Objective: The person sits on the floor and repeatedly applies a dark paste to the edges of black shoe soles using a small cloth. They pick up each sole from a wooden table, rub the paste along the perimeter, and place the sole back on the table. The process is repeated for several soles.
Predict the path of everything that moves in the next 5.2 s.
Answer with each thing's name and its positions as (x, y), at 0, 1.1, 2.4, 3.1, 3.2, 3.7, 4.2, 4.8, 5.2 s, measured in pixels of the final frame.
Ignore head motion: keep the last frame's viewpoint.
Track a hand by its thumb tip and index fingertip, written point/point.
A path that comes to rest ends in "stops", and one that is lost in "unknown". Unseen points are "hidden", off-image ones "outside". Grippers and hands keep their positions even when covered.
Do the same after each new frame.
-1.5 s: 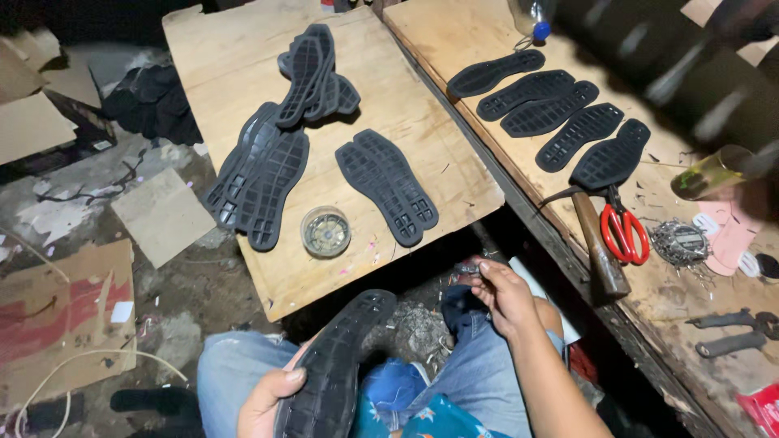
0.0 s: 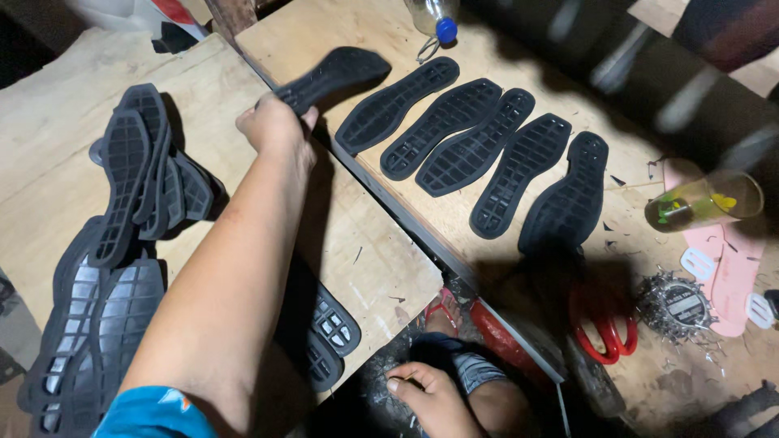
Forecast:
black rubber shoe sole: (310, 349) (258, 354) outside outside outside outside outside outside outside
small cloth-tipped applicator: (399, 383) (383, 418) outside outside outside hidden outside hidden hidden
left hand: (271, 85)/(269, 89) (256, 393)/(278, 374) unknown
right hand: (391, 386)/(388, 379) (379, 416)/(377, 406) outside outside unknown

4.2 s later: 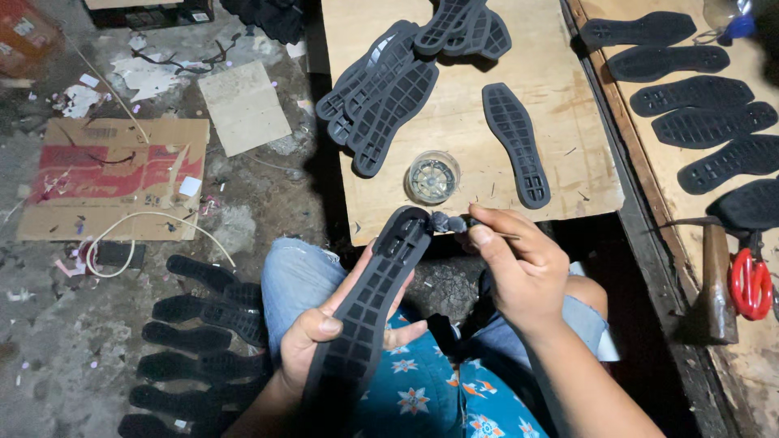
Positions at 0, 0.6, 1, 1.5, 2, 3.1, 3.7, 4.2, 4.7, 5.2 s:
black rubber shoe sole: (369, 304) (374, 304) (380, 276) (394, 257) (391, 227) (416, 246) (429, 277) (427, 286) (418, 295) (422, 305)
small cloth-tipped applicator: (452, 224) (419, 281) (437, 276) (417, 311) (412, 305) (400, 345) (431, 254) (439, 265) (440, 269) (459, 260)
left hand: (332, 323)/(384, 248) (344, 306)/(393, 240) (330, 260)/(400, 236) (351, 255)/(413, 221) (355, 220)/(403, 190) (392, 234)/(420, 184) (365, 233)/(447, 208) (371, 254)/(444, 219) (383, 283)/(437, 237) (391, 306)/(441, 253)
right hand: (478, 243)/(472, 225) (439, 287)/(434, 271) (458, 290)/(450, 272) (444, 306)/(436, 290) (435, 315)/(433, 299) (427, 360)/(421, 336) (443, 288)/(438, 271) (461, 291)/(460, 271) (481, 300)/(462, 276) (488, 276)/(491, 261)

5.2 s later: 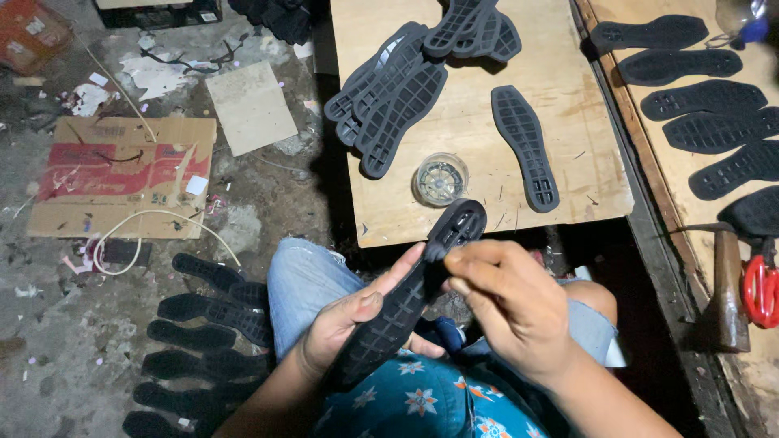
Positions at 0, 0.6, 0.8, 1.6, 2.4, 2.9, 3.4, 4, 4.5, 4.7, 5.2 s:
black rubber shoe sole: (405, 298) (391, 302) (387, 299) (400, 275) (416, 251) (398, 226) (378, 216) (397, 259) (399, 284) (407, 270) (442, 254)
small cloth-tipped applicator: (438, 255) (503, 204) (478, 224) (411, 283) (412, 262) (373, 304) (385, 313) (439, 266) (517, 203) (421, 285) (457, 254)
left hand: (375, 297)/(427, 250) (350, 296)/(411, 254) (341, 294)/(401, 248) (369, 261)/(418, 219) (388, 219)/(437, 187) (360, 194)/(399, 166) (344, 197)/(373, 153) (354, 249)/(414, 191) (345, 280)/(420, 218) (368, 264)/(422, 205) (423, 223)/(464, 197)
right hand: (465, 272)/(466, 257) (525, 214)/(523, 197) (511, 235)/(507, 218) (423, 297)/(423, 283) (433, 269)/(434, 250) (391, 339)/(390, 315) (413, 328)/(414, 308) (463, 273)/(461, 254) (546, 209)/(544, 191) (436, 305)/(435, 291) (473, 275)/(469, 261)

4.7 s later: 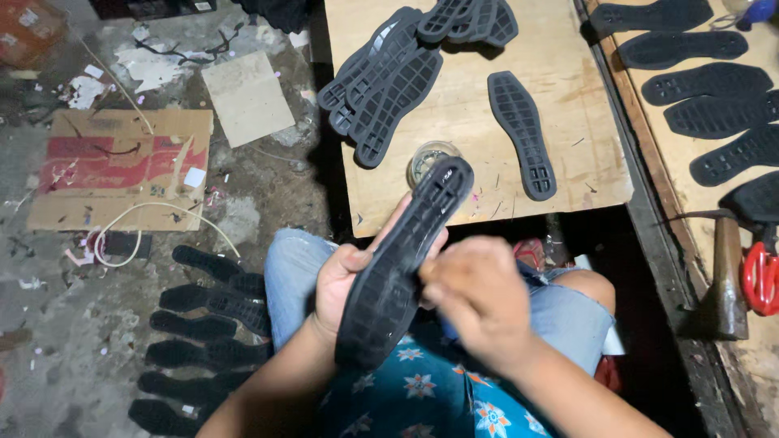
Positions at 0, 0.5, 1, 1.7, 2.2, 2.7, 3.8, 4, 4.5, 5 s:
black rubber shoe sole: (402, 260) (422, 252) (517, 281) outside outside outside stops
black rubber shoe sole: (522, 134) (522, 134) (522, 134) (522, 134) (522, 134) (522, 134) (411, 213) (359, 297) (311, 309) (322, 302)
small cloth-tipped applicator: (416, 275) (453, 243) (621, 231) (608, 210) (593, 210) (585, 206) (565, 224) (519, 199) (435, 163) (439, 159)
left hand: (362, 255)/(417, 195) (418, 213)/(460, 186) (543, 287)/(573, 247) outside outside outside (446, 211)/(465, 167) (353, 251)/(403, 252) (258, 286)/(336, 261) (278, 280)/(325, 231)
right hand: (431, 294)/(430, 281) (468, 264)/(465, 250) (643, 236)/(633, 227) (627, 212)/(619, 205) (609, 214)/(602, 205) (603, 210)/(595, 202) (587, 224)/(576, 215) (537, 209)/(535, 195) (451, 176)/(440, 163) (455, 171)/(446, 152)

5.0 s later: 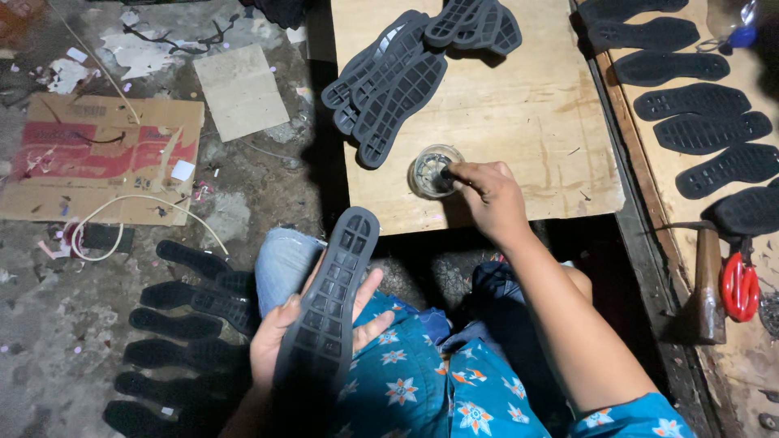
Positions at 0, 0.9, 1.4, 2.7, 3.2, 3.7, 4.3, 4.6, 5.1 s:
black rubber shoe sole: (326, 316) (376, 300) (376, 301) (360, 276) (339, 287) (331, 289) (362, 248) (375, 248) (390, 211)
small cloth-tipped applicator: (447, 175) (436, 208) (443, 212) (387, 269) (458, 166) (440, 164) (409, 242) (423, 217) (415, 248)
left hand: (292, 300)/(337, 248) (359, 318)/(390, 245) (350, 330)/(387, 248) (312, 288)/(386, 240) (281, 275)/(372, 247) (274, 296)/(336, 228) (315, 245)/(377, 173) (335, 253)/(387, 184) (344, 213)/(392, 149)
right hand: (463, 188)/(455, 169) (456, 253)/(447, 229) (472, 238)/(467, 222) (414, 282)/(410, 267) (477, 173)/(478, 155) (447, 173)/(442, 161) (447, 250)/(435, 231) (448, 229)/(439, 216) (440, 274)/(434, 259)

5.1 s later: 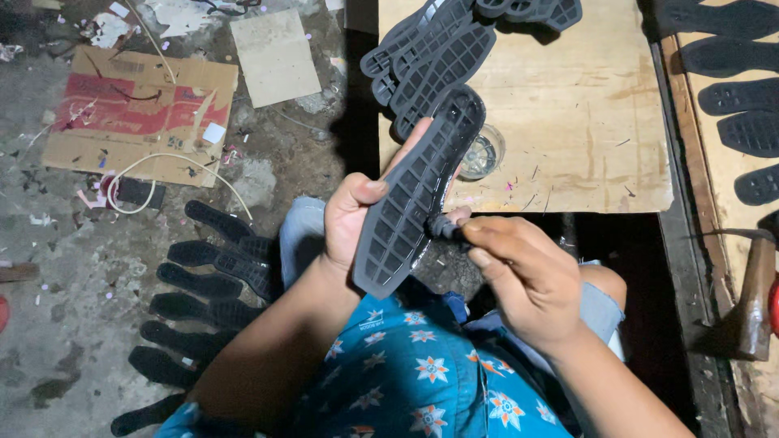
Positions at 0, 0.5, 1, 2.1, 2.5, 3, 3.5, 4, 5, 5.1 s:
black rubber shoe sole: (417, 191) (426, 173) (440, 197) (438, 223) (432, 239) (434, 237) (425, 182) (402, 167) (400, 214) (400, 216)
small cloth-tipped applicator: (447, 229) (408, 276) (406, 255) (470, 192) (480, 191) (500, 169) (400, 251) (431, 241) (431, 211) (410, 253)
left hand: (376, 185)/(431, 122) (389, 161)/(433, 103) (417, 178)/(454, 134) (391, 189)/(466, 169) (404, 217)/(464, 185) (397, 203)/(461, 188) (373, 144)/(427, 122) (331, 134)/(403, 100) (329, 157)/(414, 129) (324, 161)/(414, 131)
right hand: (471, 259)/(466, 243) (440, 301)/(437, 283) (430, 288)/(428, 267) (484, 231)/(484, 210) (507, 219)/(506, 200) (520, 191)/(516, 176) (426, 274)/(425, 255) (451, 275)/(449, 258) (443, 247)/(440, 232) (431, 283)/(429, 266)

